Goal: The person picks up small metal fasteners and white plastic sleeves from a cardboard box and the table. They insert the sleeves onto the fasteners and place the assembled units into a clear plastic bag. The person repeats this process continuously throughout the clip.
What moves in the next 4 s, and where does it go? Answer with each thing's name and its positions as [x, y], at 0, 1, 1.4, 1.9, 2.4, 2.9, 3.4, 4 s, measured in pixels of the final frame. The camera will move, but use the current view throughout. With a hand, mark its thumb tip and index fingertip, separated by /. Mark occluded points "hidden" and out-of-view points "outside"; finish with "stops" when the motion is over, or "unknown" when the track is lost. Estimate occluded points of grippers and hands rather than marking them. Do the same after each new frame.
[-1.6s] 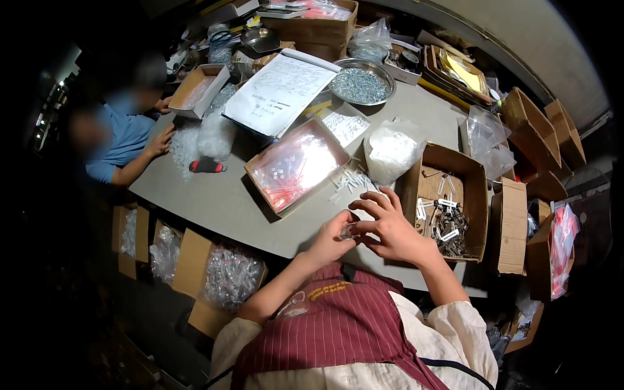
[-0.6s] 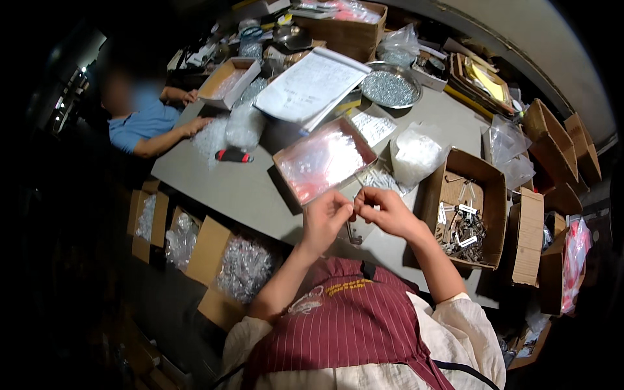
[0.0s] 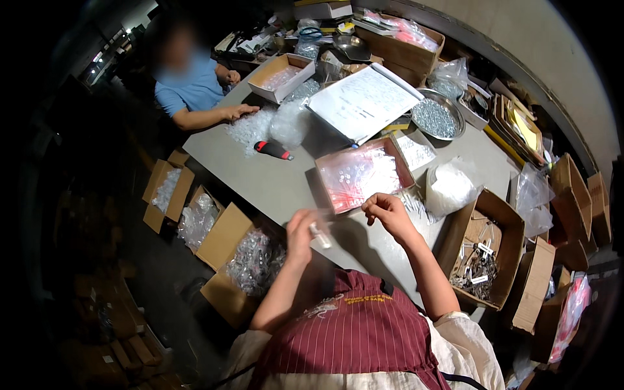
small clear zip bag: hidden [350, 203] [345, 233] [361, 241] [378, 243] [377, 253] [391, 259] [388, 257]
left hand: [312, 213]/[317, 212] [348, 204]/[347, 197] [345, 233]/[349, 227] [361, 240]/[361, 238] [377, 245]/[370, 241] [379, 255]/[378, 246] [388, 261]/[399, 245] [397, 261]/[396, 255]
right hand: [367, 206]/[367, 209] [372, 198]/[371, 200] [396, 227]/[394, 215] [393, 232]/[398, 228] [385, 243]/[387, 235] [388, 262]/[384, 252] [402, 286]/[389, 266] [463, 244]/[464, 233]

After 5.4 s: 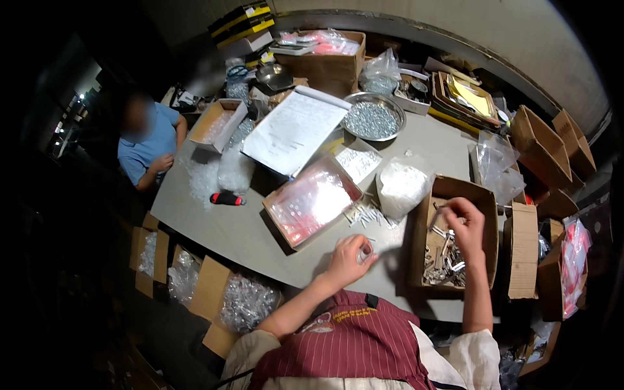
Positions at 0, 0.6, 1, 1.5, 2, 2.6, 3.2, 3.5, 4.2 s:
small clear zip bag: [363, 255] [354, 253] [361, 255] [336, 250] [339, 262] [331, 283] [286, 284] hidden hidden
small metal bracket: [436, 214] [399, 232] [372, 244] [339, 258] [337, 273] [334, 292] [290, 294] hidden hidden
left hand: [372, 256]/[365, 250] [360, 255]/[357, 245] [370, 259]/[365, 250] [333, 242]/[335, 236] [335, 256]/[331, 254] [317, 269]/[316, 269] [267, 273]/[268, 272] [221, 291]/[220, 289] [279, 234]/[270, 220]
right hand: [444, 213]/[446, 209] [363, 248]/[363, 236] [369, 262]/[359, 254] [348, 243]/[353, 241] [341, 259]/[344, 254] [346, 274]/[346, 269] [330, 248]/[330, 247] [308, 205]/[317, 184] [316, 208]/[315, 194]

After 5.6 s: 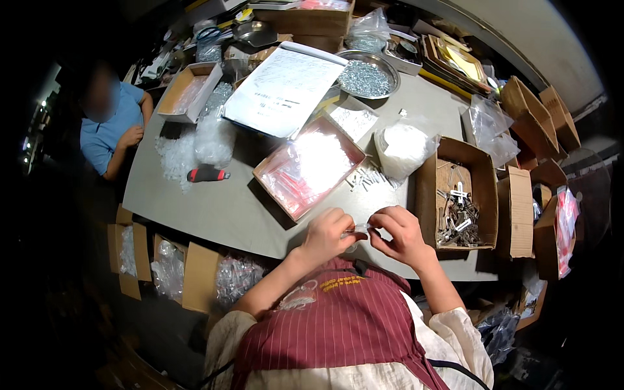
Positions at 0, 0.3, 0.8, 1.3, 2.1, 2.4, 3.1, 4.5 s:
small clear zip bag: [361, 231] [366, 230] [353, 244] [342, 249] [333, 254] [335, 252] [333, 254] [330, 255]
left hand: [354, 232]/[351, 225] [358, 237]/[364, 220] [355, 240]/[355, 232] [352, 250]/[347, 245] [344, 253]/[337, 249] [346, 250]/[339, 245] [345, 252]/[337, 249] [342, 253]/[335, 251]
right hand: [373, 231]/[374, 221] [385, 238]/[374, 225] [392, 251]/[377, 238] [429, 216]/[424, 203] [423, 197]/[425, 194] [430, 226]/[427, 208] [432, 226]/[434, 218] [427, 169]/[430, 168]

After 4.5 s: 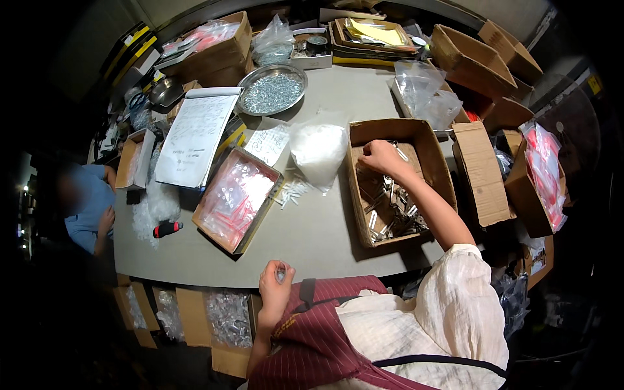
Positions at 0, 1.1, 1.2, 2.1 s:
right hand: [362, 159]/[367, 156] [363, 169]/[360, 162] [364, 170]/[360, 164] [359, 162]/[361, 171]

